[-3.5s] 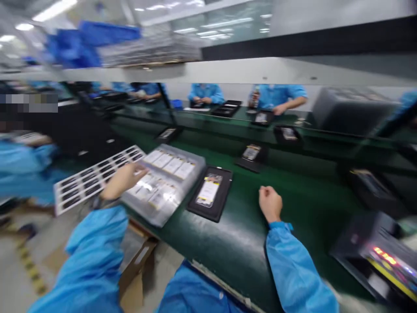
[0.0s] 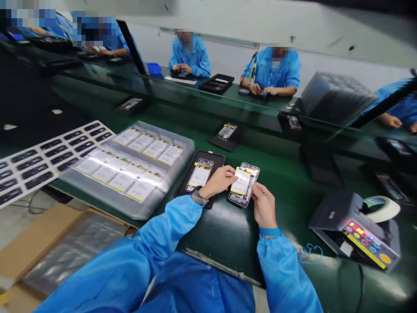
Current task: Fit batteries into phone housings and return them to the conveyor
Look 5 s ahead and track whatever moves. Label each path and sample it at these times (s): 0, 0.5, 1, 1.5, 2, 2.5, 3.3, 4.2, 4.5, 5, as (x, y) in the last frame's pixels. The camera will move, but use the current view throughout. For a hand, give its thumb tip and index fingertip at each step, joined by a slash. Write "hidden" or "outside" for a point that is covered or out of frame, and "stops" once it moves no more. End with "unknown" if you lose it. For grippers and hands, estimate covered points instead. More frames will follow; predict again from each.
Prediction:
open phone housing: (244, 185) (245, 182) (243, 183) (244, 186) (246, 186) (246, 187) (251, 192) (249, 192) stops
white battery with yellow edges: (242, 182) (240, 187) (239, 190) (238, 194) (240, 195) (240, 197) (245, 199) (243, 197) stops
small white tape piece: (346, 249) (346, 249) (346, 249) (346, 249) (346, 249) (346, 249) (346, 247) (347, 252) (348, 254) (264, 224)
left hand: (238, 180)/(236, 178) (236, 185)/(236, 178) (244, 184)/(239, 184) (246, 186)/(242, 189) (245, 187)/(242, 190) (245, 189)/(242, 191) (249, 190)/(246, 194) (248, 190)/(245, 190) stops
right hand: (251, 186)/(252, 185) (249, 187)/(249, 185) (244, 189)/(246, 188) (245, 188)/(246, 187) (247, 190)/(245, 189) (247, 191)/(246, 194) (331, 239)/(329, 245) (350, 251)/(349, 258) (351, 251)/(352, 262) (267, 223)/(268, 229)

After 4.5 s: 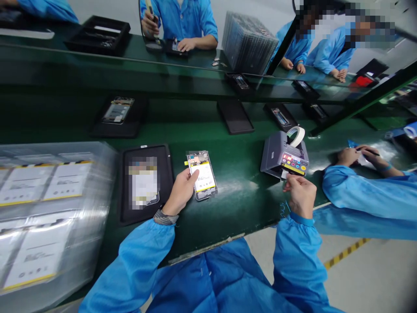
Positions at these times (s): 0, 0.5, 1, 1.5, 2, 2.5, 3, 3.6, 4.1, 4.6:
open phone housing: (202, 176) (203, 174) (202, 172) (201, 173) (199, 172) (187, 167) (199, 175) (196, 179) (197, 116) (214, 114)
white battery with yellow edges: (203, 177) (204, 175) (203, 175) (201, 175) (200, 175) (187, 170) (199, 180) (195, 185) (198, 119) (215, 116)
small white tape piece: (285, 175) (230, 191) (214, 188) (211, 190) hidden hidden hidden hidden hidden hidden
left hand: (203, 170)/(202, 169) (203, 169)/(203, 167) (201, 168)/(203, 167) (201, 168)/(202, 167) (199, 168)/(202, 165) (186, 163)/(190, 160) (201, 169)/(198, 174) (200, 170)/(195, 179) (197, 108)/(195, 114) (217, 109)/(211, 113)
right hand: (286, 173)/(288, 179) (232, 190)/(234, 193) (212, 185)/(216, 189) (211, 187)/(218, 187) (205, 177)/(211, 185) (189, 179)/(196, 175) (202, 166)/(204, 168) (199, 170)/(201, 172) stops

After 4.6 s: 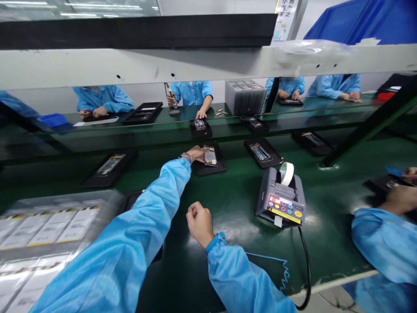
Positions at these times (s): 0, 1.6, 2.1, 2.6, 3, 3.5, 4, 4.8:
open phone housing: (209, 156) (172, 165) stops
white battery with yellow edges: (210, 157) (172, 167) stops
open phone housing: (260, 151) (260, 151) (241, 149) (211, 145) (162, 214) (171, 213) (166, 217) (166, 225)
white battery with yellow edges: (7, 229) (7, 229) outside outside (167, 210) (182, 211) (177, 220) (177, 230)

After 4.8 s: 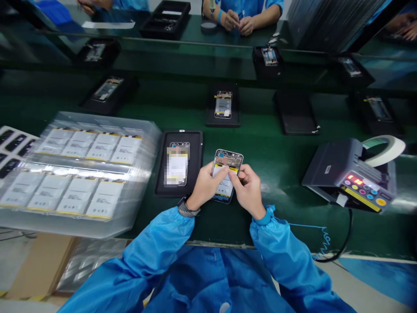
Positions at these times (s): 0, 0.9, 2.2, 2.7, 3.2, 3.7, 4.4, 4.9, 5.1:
open phone housing: (225, 175) (229, 177) (230, 181) (230, 181) (233, 185) (233, 184) (235, 185) (229, 180) (232, 181)
white battery with yellow edges: (224, 179) (227, 182) (229, 186) (230, 187) (231, 191) (231, 191) (233, 189) (228, 181) (231, 182)
left hand: (230, 168)/(228, 167) (231, 174)/(229, 174) (231, 180)/(229, 180) (231, 180)/(230, 181) (233, 183)/(231, 184) (232, 180)/(230, 184) (242, 185)/(237, 172) (229, 176)/(230, 169) (233, 177)/(233, 171)
right hand: (230, 172)/(232, 174) (234, 177)/(233, 178) (235, 183)/(233, 180) (235, 183)/(234, 182) (236, 187)/(237, 188) (237, 184)/(238, 188) (239, 170)/(239, 175) (357, 206)/(351, 212) (349, 201)/(342, 206)

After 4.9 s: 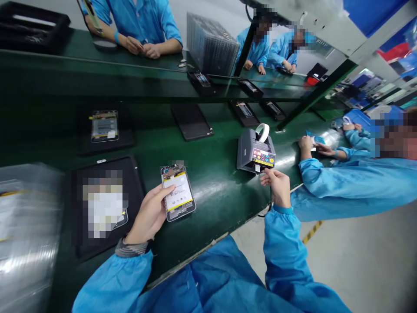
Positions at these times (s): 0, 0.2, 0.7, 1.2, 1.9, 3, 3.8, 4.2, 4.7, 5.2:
open phone housing: (178, 191) (182, 190) (182, 188) (183, 186) (184, 183) (182, 183) (180, 183) (172, 164) (155, 120) (156, 121)
white battery with yellow edges: (178, 193) (182, 191) (183, 189) (184, 188) (185, 185) (183, 186) (180, 186) (173, 166) (157, 122) (157, 123)
small white tape piece: (257, 168) (257, 168) (257, 170) (253, 176) (188, 202) (188, 204) hidden hidden hidden hidden
left hand: (177, 187)/(177, 181) (180, 187)/(180, 181) (181, 186)/(180, 179) (179, 186)/(180, 178) (178, 185)/(178, 177) (177, 186)/(178, 177) (177, 185)/(177, 176) (181, 179)/(173, 172) (169, 124)/(160, 124) (102, 126)/(92, 123)
right hand: (265, 169)/(265, 174) (260, 168)/(260, 173) (257, 167)/(259, 173) (252, 176)/(255, 178) (189, 200)/(195, 202) (187, 202)/(198, 197) (181, 197)/(189, 198) (181, 168)/(185, 176) (185, 169)/(185, 176) (187, 170)/(187, 175)

